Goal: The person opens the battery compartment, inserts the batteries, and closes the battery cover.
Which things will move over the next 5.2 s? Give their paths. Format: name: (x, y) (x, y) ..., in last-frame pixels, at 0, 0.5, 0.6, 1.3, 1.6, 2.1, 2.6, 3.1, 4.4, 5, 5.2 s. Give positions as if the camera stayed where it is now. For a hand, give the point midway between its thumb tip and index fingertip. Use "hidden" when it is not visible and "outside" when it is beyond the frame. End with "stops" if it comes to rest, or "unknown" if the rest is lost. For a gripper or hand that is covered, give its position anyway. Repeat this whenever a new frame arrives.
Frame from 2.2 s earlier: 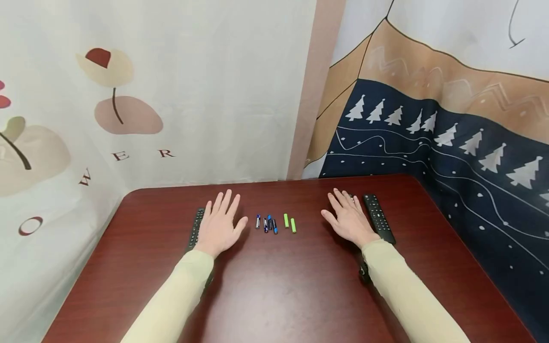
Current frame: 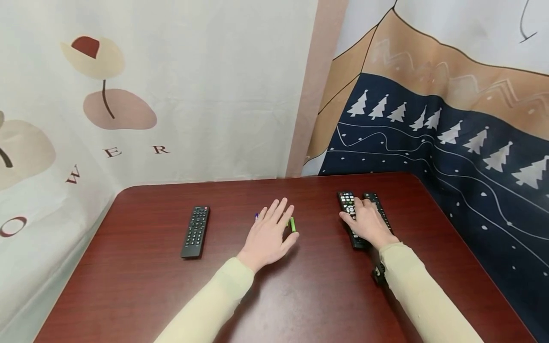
large black remote control with white buttons: (353, 219) (353, 219) (353, 219) (350, 218) (349, 217) (344, 215) (338, 214) (331, 212) (317, 212) (313, 212) (311, 211)
left hand: (287, 220) (294, 228) (296, 228) (295, 226) (295, 226) (292, 224) (291, 222) (292, 220) (302, 222) (307, 228) (308, 231)
right hand: (344, 206) (342, 208) (342, 208) (343, 207) (342, 204) (336, 202) (329, 200) (323, 199) (310, 198) stops

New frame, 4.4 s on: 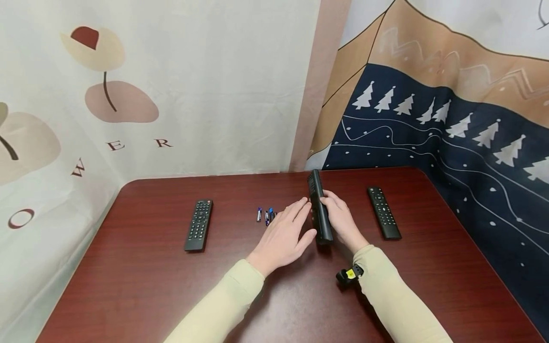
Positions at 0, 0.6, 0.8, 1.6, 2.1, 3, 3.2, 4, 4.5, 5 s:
large black remote control with white buttons: (320, 207) (316, 207) (314, 207) (311, 207) (310, 207) (310, 208) stops
black battery cover: hidden (318, 227) (315, 228) (311, 229) (310, 229) (308, 231) stops
left hand: (305, 217) (311, 223) (312, 226) (306, 229) (306, 230) (305, 232) (304, 232) (302, 234) (304, 234) (308, 235)
right hand: (313, 193) (311, 194) (310, 194) (305, 191) (307, 189) (306, 191) stops

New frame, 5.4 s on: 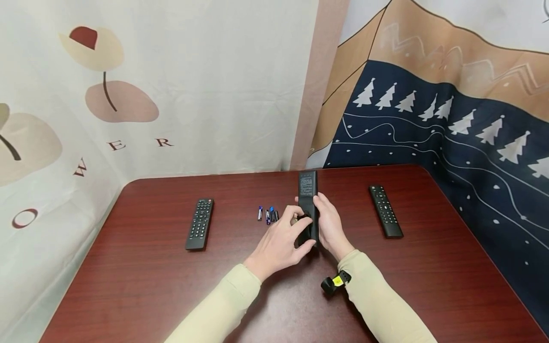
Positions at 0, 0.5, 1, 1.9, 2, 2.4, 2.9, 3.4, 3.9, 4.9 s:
black battery cover: (305, 232) (302, 233) (298, 233) (271, 236) (268, 236) (262, 238) (258, 241) (257, 242) stops
left hand: (305, 232) (303, 232) (298, 232) (270, 235) (268, 236) (262, 237) (255, 241) (252, 245) (251, 246) (251, 238)

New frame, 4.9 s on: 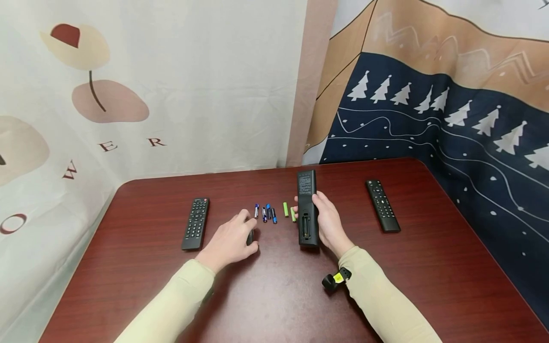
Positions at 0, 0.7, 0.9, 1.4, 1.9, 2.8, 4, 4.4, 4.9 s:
blue and silver battery: (256, 211) (256, 211) (256, 211) (256, 211) (256, 211) (256, 212) (259, 211) (263, 213) (268, 213)
left hand: (247, 237) (247, 227) (248, 225) (250, 218) (250, 213) (250, 211) (252, 211) (256, 213) (266, 214)

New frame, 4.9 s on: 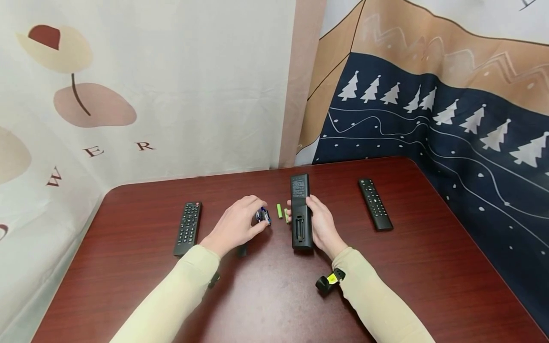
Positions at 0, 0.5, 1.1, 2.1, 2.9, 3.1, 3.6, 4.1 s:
blue and silver battery: (262, 215) (272, 217) (280, 219) (292, 223) (293, 225) stops
left hand: (259, 216) (266, 218) (273, 220) (286, 223) (288, 225) (288, 226) (288, 226) (291, 230)

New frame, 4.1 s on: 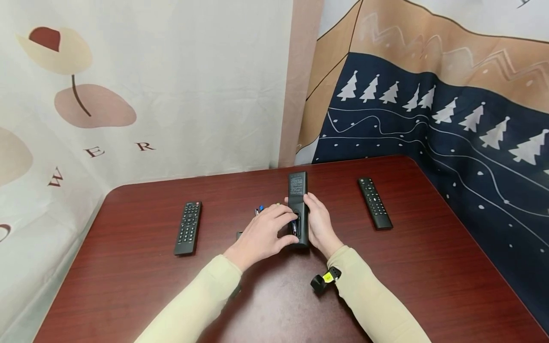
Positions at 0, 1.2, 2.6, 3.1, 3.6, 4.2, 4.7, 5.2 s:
left hand: (290, 229) (291, 236) (291, 234) (292, 232) (289, 231) (276, 224) (266, 219) (259, 217)

